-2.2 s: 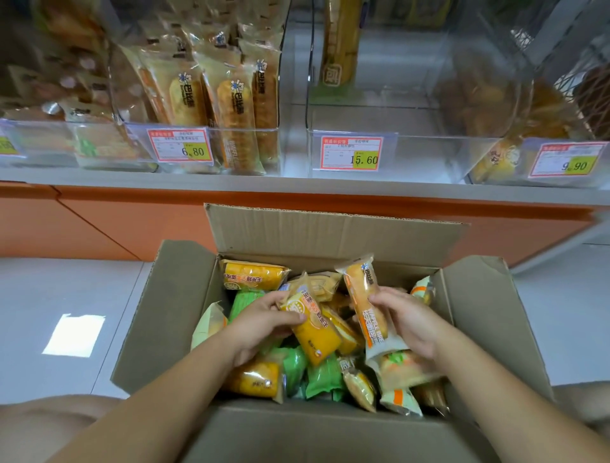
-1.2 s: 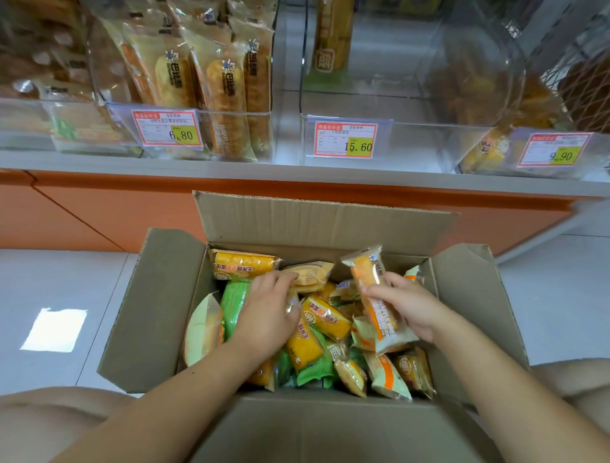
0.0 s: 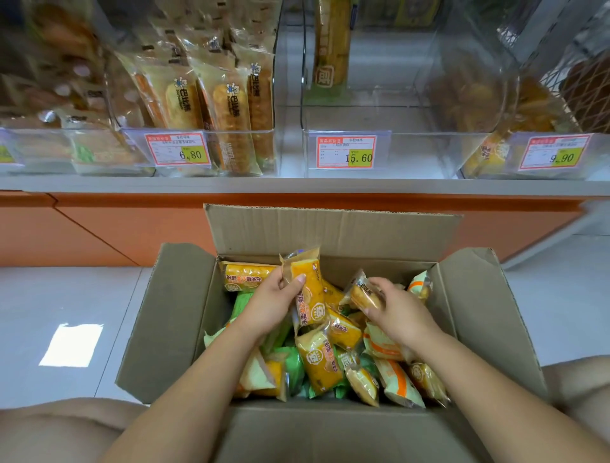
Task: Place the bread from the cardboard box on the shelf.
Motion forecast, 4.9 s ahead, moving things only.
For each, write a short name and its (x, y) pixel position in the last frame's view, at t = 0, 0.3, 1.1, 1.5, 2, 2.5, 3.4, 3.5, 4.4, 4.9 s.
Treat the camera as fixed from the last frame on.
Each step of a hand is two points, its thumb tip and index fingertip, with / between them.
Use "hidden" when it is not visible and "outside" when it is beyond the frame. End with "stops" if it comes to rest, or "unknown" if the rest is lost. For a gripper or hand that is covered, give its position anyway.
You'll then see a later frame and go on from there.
long bread roll in clear orange-striped wrapper: (366, 295) (353, 297) (358, 309) stops
yellow wrapped cake bar: (308, 289) (295, 294) (286, 306) stops
round cake in pale yellow orange-striped packet: (250, 368) (250, 368) (268, 335) (283, 293) (218, 229) (149, 200) outside outside outside outside
round cake in pale yellow orange-striped packet: (383, 342) (383, 342) (360, 328) (323, 276) (242, 271) (177, 244) (29, 46) (34, 52) (24, 33) (24, 33)
left hand: (303, 274)/(307, 273) (298, 281)/(292, 272) (269, 341)/(260, 318) (287, 275)/(277, 262) (216, 219)/(211, 182) (171, 217)/(145, 152) outside outside outside outside
right hand: (365, 308)/(369, 275) (361, 302)/(347, 293) (360, 322)/(365, 307) (311, 259)/(332, 250) (229, 281)/(256, 224) (175, 242)/(187, 197) (3, 49)/(22, 17) (4, 51)/(27, 29) outside outside

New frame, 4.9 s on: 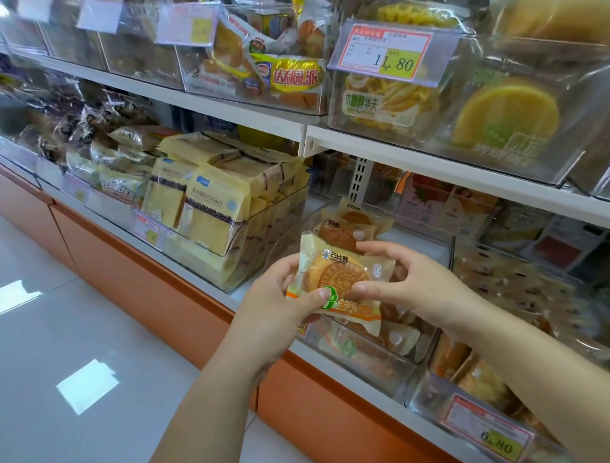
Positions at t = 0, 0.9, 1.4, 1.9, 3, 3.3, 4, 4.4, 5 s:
round cake in pale yellow orange-striped packet: (340, 282) (320, 257) (326, 263) (326, 263) (326, 263) (326, 263) hidden hidden hidden
left hand: (328, 287)/(322, 253) (317, 301)/(264, 247) outside/(509, 420) outside outside outside outside outside outside
right hand: (346, 292)/(348, 250) (322, 257)/(339, 236) outside outside outside outside unknown

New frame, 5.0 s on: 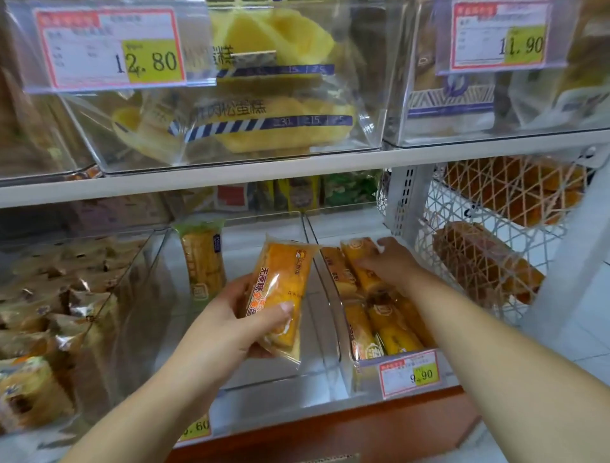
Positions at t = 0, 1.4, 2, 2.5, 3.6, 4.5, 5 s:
yellow wrapped cake bar: (279, 296) (283, 293) (393, 239) (393, 249) (388, 250) (385, 253) (387, 267)
left hand: (290, 312)/(276, 277) (303, 308)/(275, 269) (394, 271)/(367, 216) (342, 279)/(341, 245) (338, 279)/(344, 255) (344, 286)/(334, 248) outside
right hand: (355, 255)/(371, 242) (354, 260)/(365, 248) (365, 227)/(389, 171) (388, 245)/(387, 236) (389, 256)/(379, 248) (369, 274)/(365, 246) outside

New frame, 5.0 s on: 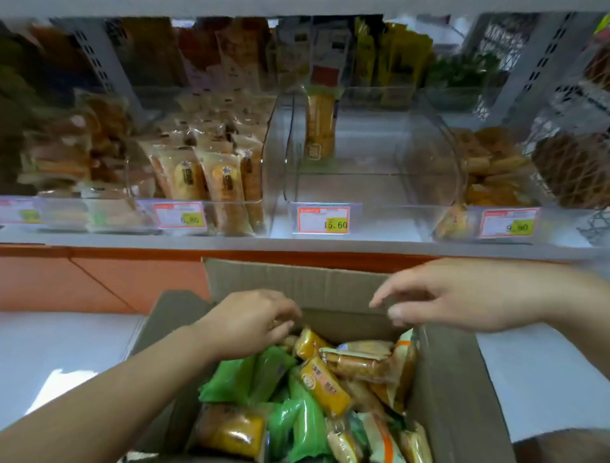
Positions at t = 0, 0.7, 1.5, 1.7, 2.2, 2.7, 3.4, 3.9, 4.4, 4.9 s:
yellow wrapped cake bar: (232, 431) (232, 431) (240, 436) (247, 436) (286, 374) (341, 329) (452, 167) (411, 150) (420, 166) (434, 164)
yellow wrapped cake bar: (325, 386) (308, 375) (311, 388) (317, 386) (349, 362) (413, 343) (543, 137) (484, 170) (466, 185) (462, 183)
left hand: (295, 318)/(304, 310) (250, 411)/(260, 381) (241, 431)/(255, 399) (250, 423)/(256, 399) (309, 363)/(298, 351) (375, 310)/(374, 309) (483, 151)/(471, 140) (444, 129)/(418, 139) (450, 137)/(433, 151) (450, 115)/(453, 135)
right hand: (384, 310)/(367, 310) (313, 398)/(316, 371) (306, 403)/(316, 374) (308, 390)/(319, 365) (341, 353)/(341, 338) (392, 335)/(389, 310) (575, 115)/(531, 126) (463, 140)/(470, 129) (459, 181)/(462, 155) (463, 166)/(473, 154)

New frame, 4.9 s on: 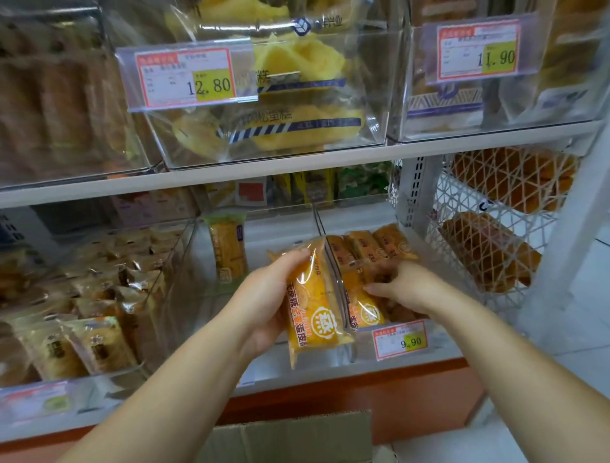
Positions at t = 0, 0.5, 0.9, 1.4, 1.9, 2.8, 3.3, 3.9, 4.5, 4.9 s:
yellow wrapped cake bar: (311, 301) (419, 243) (402, 293) (396, 295) stops
yellow wrapped cake bar: outside outside outside outside outside outside outside outside (323, 274) (321, 262)
yellow wrapped cake bar: outside outside outside outside outside outside outside outside (442, 254) (422, 282)
left hand: (315, 252)/(326, 266) (371, 223)/(352, 209) (351, 263)/(330, 226) (356, 269)/(338, 234) outside outside outside outside (353, 267)/(335, 246) (343, 255)/(327, 244)
right hand: (358, 280)/(370, 262) (414, 235)/(415, 228) (394, 286)/(399, 276) (394, 275)/(402, 263) outside outside outside outside (424, 243)/(449, 204) (418, 261)/(418, 243)

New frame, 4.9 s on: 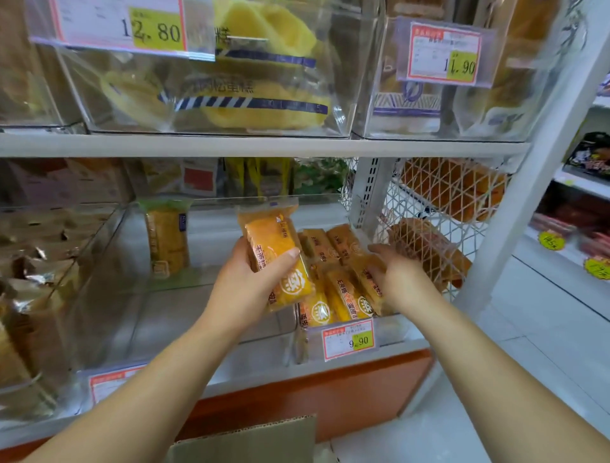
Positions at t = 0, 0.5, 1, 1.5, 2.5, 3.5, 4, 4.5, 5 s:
yellow wrapped cake bar: (276, 256) (275, 262) (276, 263) (298, 240) (299, 245) hidden hidden hidden hidden
left hand: (299, 251)/(282, 239) (300, 261)/(283, 243) (301, 259)/(286, 244) (278, 208)/(291, 224) (316, 263)/(291, 240) outside outside outside outside
right hand: (369, 261)/(370, 243) (392, 279)/(376, 245) (379, 304)/(370, 266) (303, 240)/(308, 209) (301, 235)/(312, 217) outside outside outside outside

